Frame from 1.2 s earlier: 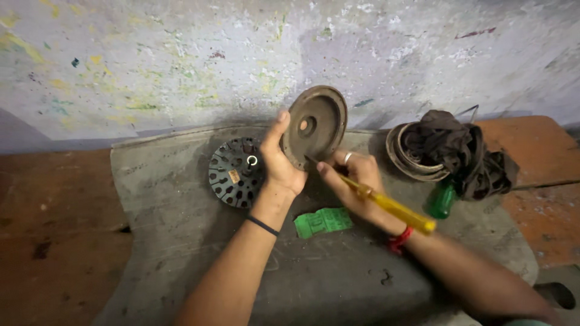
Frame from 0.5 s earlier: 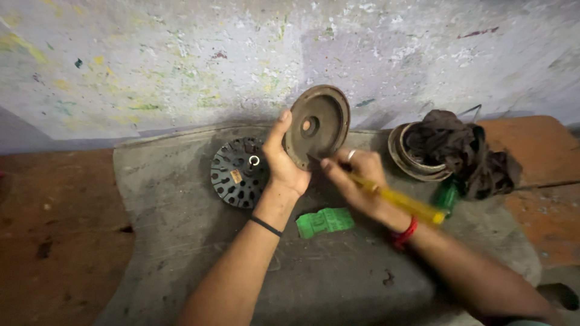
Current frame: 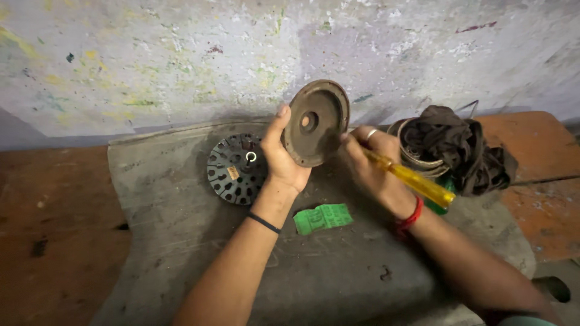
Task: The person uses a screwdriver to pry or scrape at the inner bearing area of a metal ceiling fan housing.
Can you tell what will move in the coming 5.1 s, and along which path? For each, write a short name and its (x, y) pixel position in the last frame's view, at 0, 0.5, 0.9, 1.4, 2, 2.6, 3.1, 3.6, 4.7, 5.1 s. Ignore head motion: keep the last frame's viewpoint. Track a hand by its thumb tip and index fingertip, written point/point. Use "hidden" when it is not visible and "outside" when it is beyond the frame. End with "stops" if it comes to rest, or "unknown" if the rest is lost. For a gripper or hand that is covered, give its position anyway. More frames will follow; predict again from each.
yellow-handled screwdriver: (397, 169) (389, 184) (398, 170) (390, 175) (395, 172) (374, 198) (394, 176) (377, 197) (382, 195) (375, 198)
left hand: (281, 111)/(301, 102) (281, 113)/(301, 102) (283, 113)/(304, 104) (281, 112)/(304, 103) (282, 112)/(305, 104) (280, 113)/(303, 102) (283, 113)/(305, 103) (283, 112)/(305, 102) (294, 116)/(315, 101) (296, 113)/(317, 93)
right hand: (337, 146)/(340, 152) (332, 152)/(341, 161) (332, 152)/(336, 153) (334, 150)/(336, 159) (341, 142)/(344, 156) (328, 155)/(336, 159) (344, 137)/(346, 144) (329, 155)/(338, 158) (334, 149)/(350, 157) (326, 164)/(337, 167)

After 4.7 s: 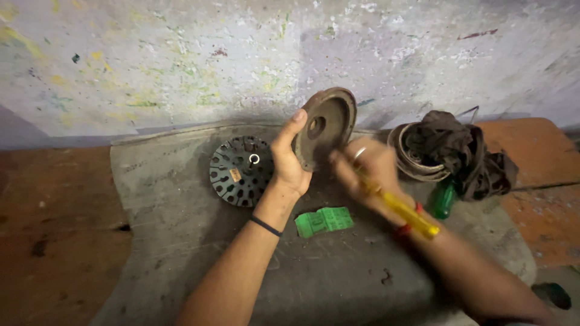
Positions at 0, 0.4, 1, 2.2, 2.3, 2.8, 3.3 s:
yellow-handled screwdriver: (385, 197) (378, 199) (386, 186) (397, 172) (395, 181) (400, 166) (391, 174)
right hand: (337, 150)/(353, 158) (330, 165)/(340, 168) (338, 148)/(343, 150) (343, 144)/(346, 149) (340, 147)/(347, 154) (342, 146)/(343, 155) (336, 155)/(339, 164)

